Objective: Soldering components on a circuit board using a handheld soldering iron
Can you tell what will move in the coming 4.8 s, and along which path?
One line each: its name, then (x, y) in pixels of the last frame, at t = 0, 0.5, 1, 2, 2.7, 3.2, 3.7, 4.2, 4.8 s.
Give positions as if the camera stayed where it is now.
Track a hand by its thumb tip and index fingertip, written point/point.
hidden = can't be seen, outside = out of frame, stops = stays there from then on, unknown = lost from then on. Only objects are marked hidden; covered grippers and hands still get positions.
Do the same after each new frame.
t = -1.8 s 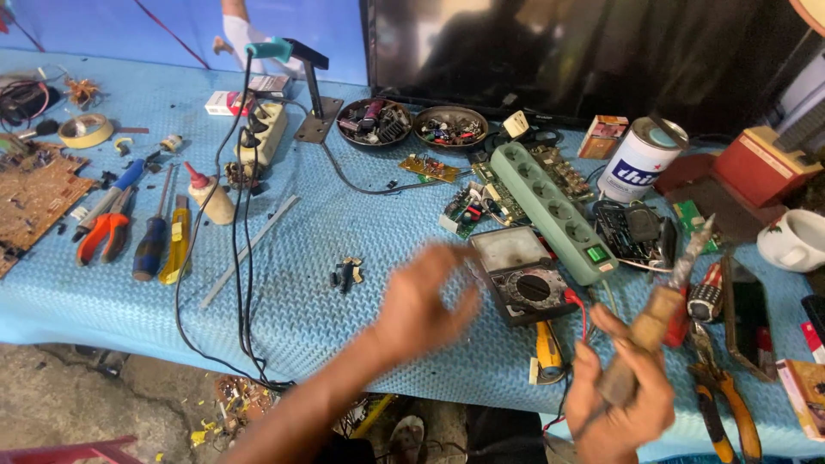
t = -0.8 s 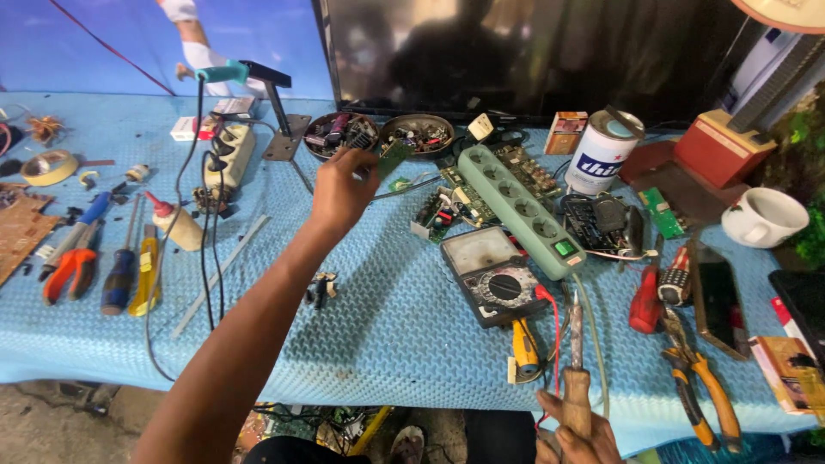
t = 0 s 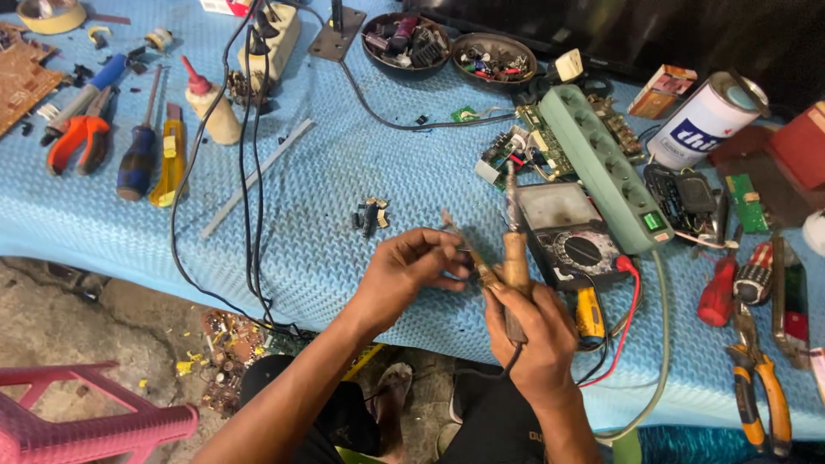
wooden-handled soldering iron: (514, 250) (513, 255) (505, 275) (522, 324) (373, 410) (568, 328) (486, 312) (479, 308) (476, 304)
small green and yellow circuit board: (469, 250) (462, 261) (483, 269) (478, 262) (470, 252) (457, 239) (456, 246) stops
left hand: (453, 253)/(460, 248) (457, 262)/(458, 252) (461, 257)/(465, 255) (454, 245)/(464, 235) (453, 237)/(467, 227) (447, 219)/(461, 212) (444, 223)/(458, 220) stops
right hand: (485, 292)/(500, 288) (484, 296)/(504, 293) (478, 313)/(489, 314) (527, 370)/(550, 342) (544, 394)/(566, 350) (536, 377)/(562, 338) (485, 342)/(505, 325) (475, 335)/(496, 320) (471, 332)/(489, 317)

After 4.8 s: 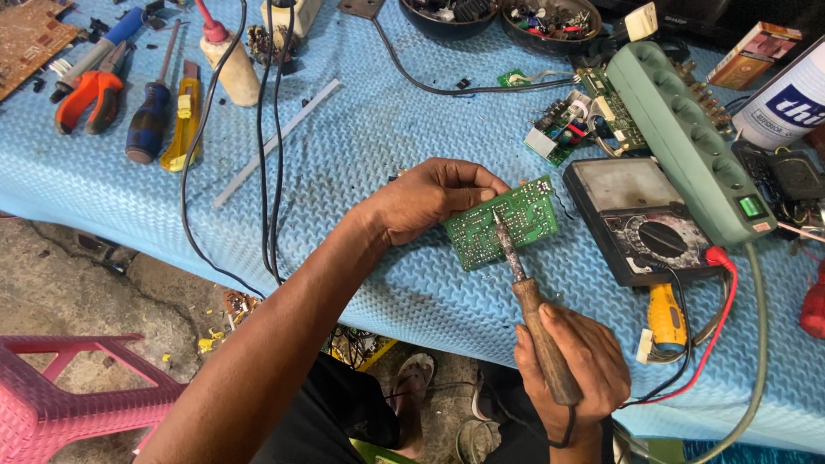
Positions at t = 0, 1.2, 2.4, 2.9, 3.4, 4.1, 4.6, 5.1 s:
wooden-handled soldering iron: (528, 296) (532, 305) (561, 297) (546, 303) (543, 301) (554, 300) (537, 300) (533, 297)
right hand: (521, 330)/(545, 313) (511, 346)/(544, 322) (550, 330)/(572, 326) (542, 336)/(571, 327) (536, 329)/(554, 323) (547, 337)/(577, 325) (537, 336)/(561, 319) (535, 331)/(560, 314)

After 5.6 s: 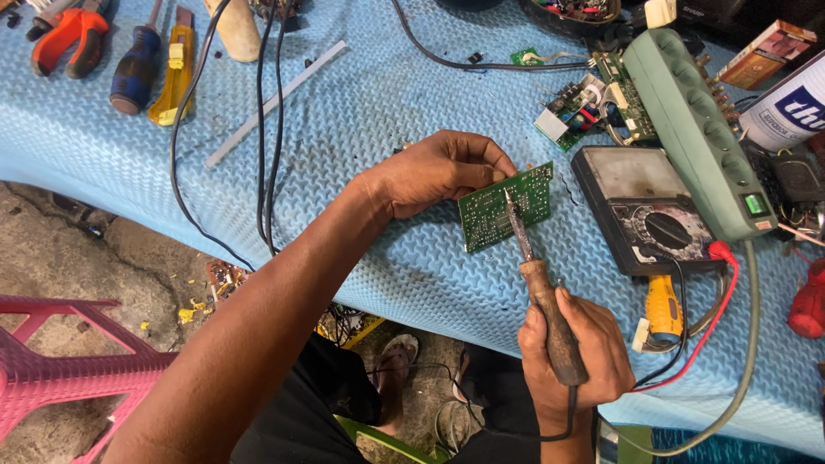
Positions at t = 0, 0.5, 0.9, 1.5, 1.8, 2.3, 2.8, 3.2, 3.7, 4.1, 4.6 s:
wooden-handled soldering iron: (536, 278) (535, 281) (536, 278) (534, 279) (534, 280) (535, 280) (533, 280) (533, 280) (535, 279) (534, 280) (558, 287)
left hand: (496, 180)/(514, 180) (496, 181)/(515, 182) (499, 181)/(515, 182) (498, 181)/(515, 183) (494, 183)/(515, 183) (495, 182)/(515, 182) (485, 183)/(512, 182) (489, 182)/(509, 181) (490, 179)/(517, 186) (478, 191)/(517, 187) (495, 204)/(516, 183)
right hand: (539, 312)/(562, 297) (540, 314)/(562, 298) (540, 312)/(563, 297) (538, 314)/(562, 297) (536, 314)/(560, 298) (536, 314)/(559, 297) (535, 314)/(560, 299) (536, 314)/(559, 299) (537, 312)/(561, 297) (537, 313)/(560, 298) (562, 327)/(582, 309)

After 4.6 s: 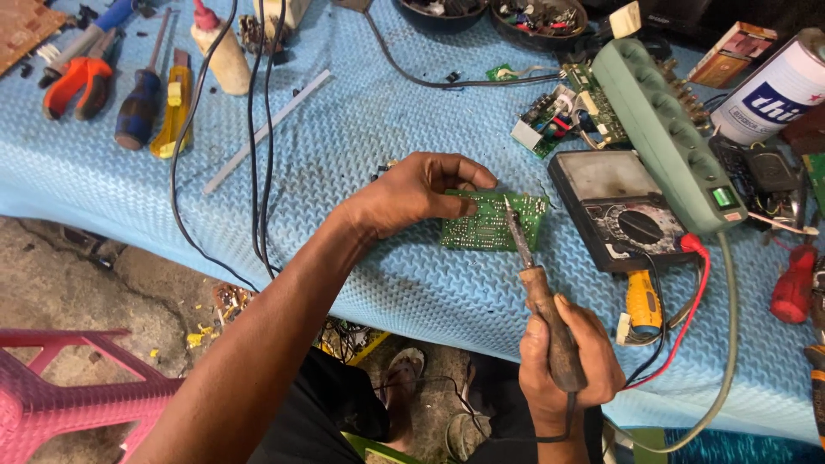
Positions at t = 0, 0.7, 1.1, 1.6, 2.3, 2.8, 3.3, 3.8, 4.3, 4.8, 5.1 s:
wooden-handled soldering iron: (535, 285) (545, 286) (555, 289) (554, 291) (552, 291) (539, 288) (534, 273) (510, 278) (502, 280) stops
small green and yellow circuit board: (492, 220) (501, 230) (495, 207) (507, 215) (500, 210) (478, 201) (470, 201) (469, 211) stops
left hand: (473, 211)/(491, 190) (479, 224)/(475, 215) (475, 222)/(462, 223) (481, 234)/(469, 242) (481, 234)/(464, 242) (464, 214)/(445, 213) (454, 198)/(442, 193) (450, 205)/(439, 197) stops
right hand: (540, 323)/(559, 305) (550, 324)/(568, 306) (555, 332)/(577, 311) (551, 331)/(578, 312) (551, 329)/(575, 311) (542, 326)/(563, 309) (528, 307)/(544, 294) (504, 313)/(528, 296) (499, 317)/(519, 299) stops

